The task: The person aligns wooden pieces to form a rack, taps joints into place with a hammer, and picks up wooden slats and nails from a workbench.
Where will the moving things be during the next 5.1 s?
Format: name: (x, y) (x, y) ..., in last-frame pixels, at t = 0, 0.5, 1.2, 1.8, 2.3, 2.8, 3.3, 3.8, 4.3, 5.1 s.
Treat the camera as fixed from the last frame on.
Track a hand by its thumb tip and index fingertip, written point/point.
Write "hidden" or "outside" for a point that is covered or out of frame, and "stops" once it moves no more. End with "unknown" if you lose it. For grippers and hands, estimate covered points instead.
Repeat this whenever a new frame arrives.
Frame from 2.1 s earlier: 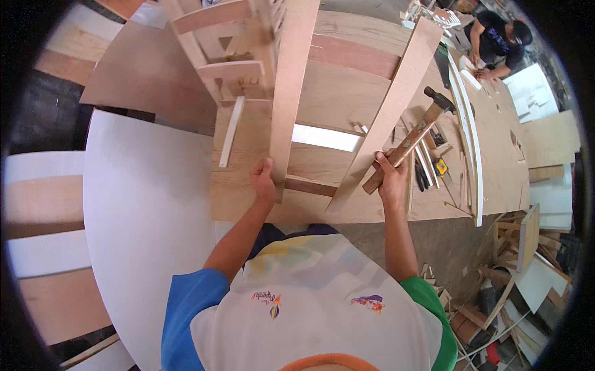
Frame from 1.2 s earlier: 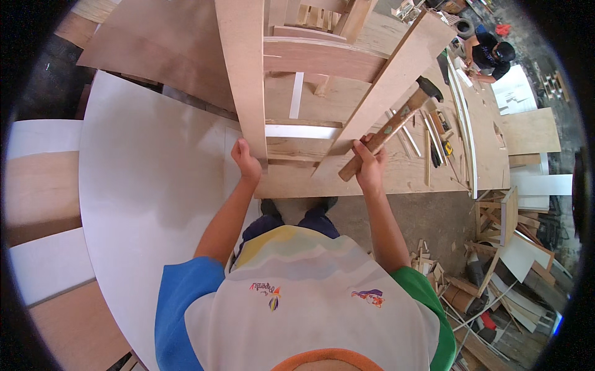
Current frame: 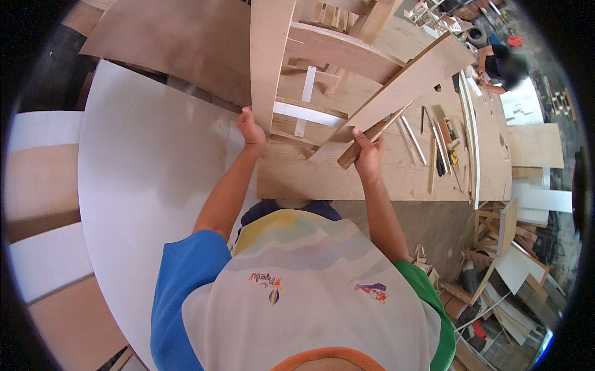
wooden-handled hammer: (381, 127) (383, 129) (393, 123) (392, 130) (391, 136) (390, 137) (390, 138) (393, 129) stops
left hand: (243, 107)/(258, 114) (247, 108)/(260, 116) (289, 150)/(285, 135) (284, 144)/(286, 134) (283, 147)/(291, 141) (285, 147)/(287, 142) (287, 145)/(286, 138) (290, 138)/(290, 131) stops
right hand: (356, 129)/(362, 121) (358, 131)/(366, 122) (355, 126)/(368, 124) (355, 133)/(368, 132) (355, 138)/(368, 137) unknown

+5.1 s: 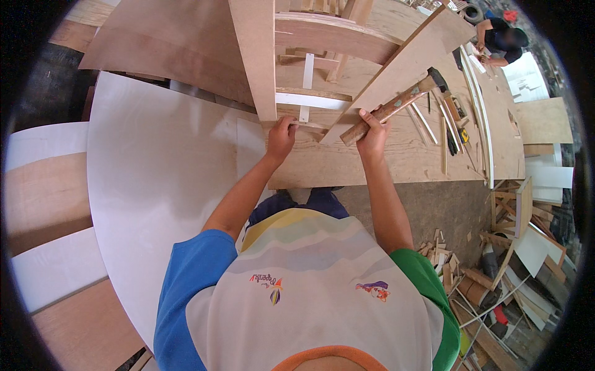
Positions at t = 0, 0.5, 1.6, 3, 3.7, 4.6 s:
wooden-handled hammer: (396, 106) (395, 105) (394, 106) (404, 162) (337, 156) (332, 153)
right hand: (362, 111)/(375, 108) (363, 110)/(375, 106) (362, 110)/(374, 107) (377, 188)/(384, 186) (337, 193)/(345, 186) (338, 187)/(344, 179)

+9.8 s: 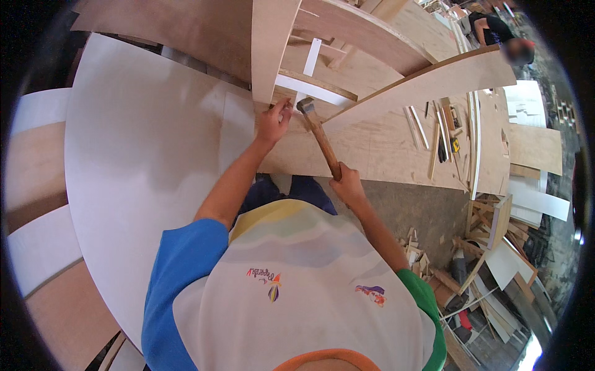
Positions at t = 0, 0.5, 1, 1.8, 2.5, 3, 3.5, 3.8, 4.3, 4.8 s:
wooden-handled hammer: (324, 143) (323, 144) (321, 143) (322, 144) (370, 150) (364, 136) stops
wooden ladder frame with white crossbar: (333, 58) (335, 59) (337, 57) (337, 59) (329, 56) (316, 57) (304, 57) (297, 52) (301, 53) (261, 61)
wooden ladder frame with protruding white slat: (355, 9) (355, 9) (355, 9) (355, 9) (355, 9) (355, 9) (355, 9) (355, 9) (355, 9) (374, 12)
left hand: (292, 109)/(289, 98) (285, 109)/(288, 98) (285, 106)/(289, 97) (285, 106)/(289, 97) (285, 108)/(288, 96) (291, 114)/(288, 99) (289, 112)/(286, 99) (282, 112)/(281, 101) (246, 92)/(235, 81) (250, 92)/(224, 82)
right hand: (333, 178)/(338, 172) (332, 178)/(337, 172) (328, 179)/(334, 173) (329, 181)/(333, 173) (369, 176)/(374, 172) (368, 157)/(372, 151) (324, 135)/(329, 118) (314, 129)/(316, 122) (324, 129)/(327, 114) (371, 29)/(381, 17)

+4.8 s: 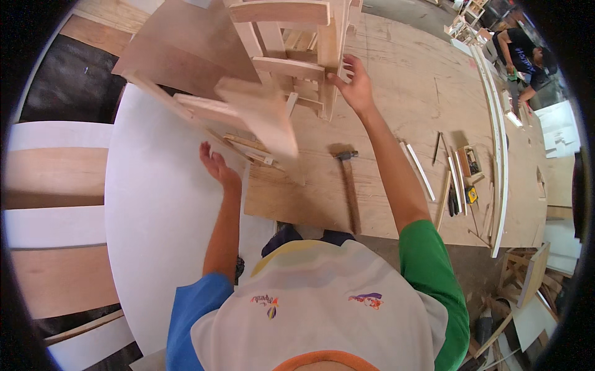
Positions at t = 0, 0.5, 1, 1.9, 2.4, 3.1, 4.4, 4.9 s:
wooden ladder frame with white crossbar: (232, 125) (224, 130) (219, 145) (213, 142) (208, 140) (209, 137) (235, 111) (219, 112)
wooden ladder frame with protruding white slat: (293, 68) (295, 68) (292, 76) (307, 80) (312, 81) (309, 78) (304, 77) (306, 73)
left hand: (220, 152)/(207, 143) (304, 161)/(274, 148) (285, 172)/(269, 158) (273, 172)/(260, 155) (269, 172)/(258, 158) (265, 168)/(254, 151) (289, 162)/(265, 149) (280, 162)/(261, 147)
right hand: (332, 76)/(345, 60) (319, 66)/(320, 58) (319, 79)/(319, 73) (332, 90)/(330, 84) (330, 91)/(328, 88) (332, 93)/(331, 88) (360, 179)/(370, 169) (327, 88)/(333, 76)

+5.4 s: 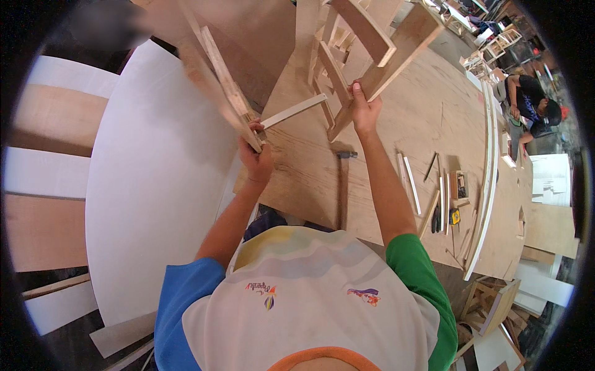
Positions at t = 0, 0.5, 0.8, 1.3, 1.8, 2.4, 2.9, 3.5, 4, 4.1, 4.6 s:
wooden ladder frame with white crossbar: (225, 83) (216, 81) (225, 81) (239, 88) (238, 84) (238, 87) (233, 88) (230, 88) (234, 90) (233, 90) (227, 91)
wooden ladder frame with protruding white slat: (346, 70) (355, 104) (336, 139) (334, 151) (337, 154) (340, 154) stops
left hand: (263, 146)/(257, 126) (240, 142)/(239, 124) (231, 140)/(233, 124) (234, 144)/(237, 128) (236, 141)/(241, 129) (238, 138)/(240, 125) (240, 137)/(241, 129) (234, 142)/(238, 128) (240, 138)/(239, 127) (237, 137)/(235, 125) (229, 129)/(230, 118)
right hand: (355, 85)/(354, 84) (357, 126)/(357, 124) (338, 167)/(338, 165) (336, 175)/(341, 170) (333, 177)/(345, 165) (335, 181)/(347, 168) (337, 181)/(348, 169) (337, 181)/(348, 169) (335, 184)/(353, 166) (335, 184)/(353, 165) (330, 184)/(353, 165)

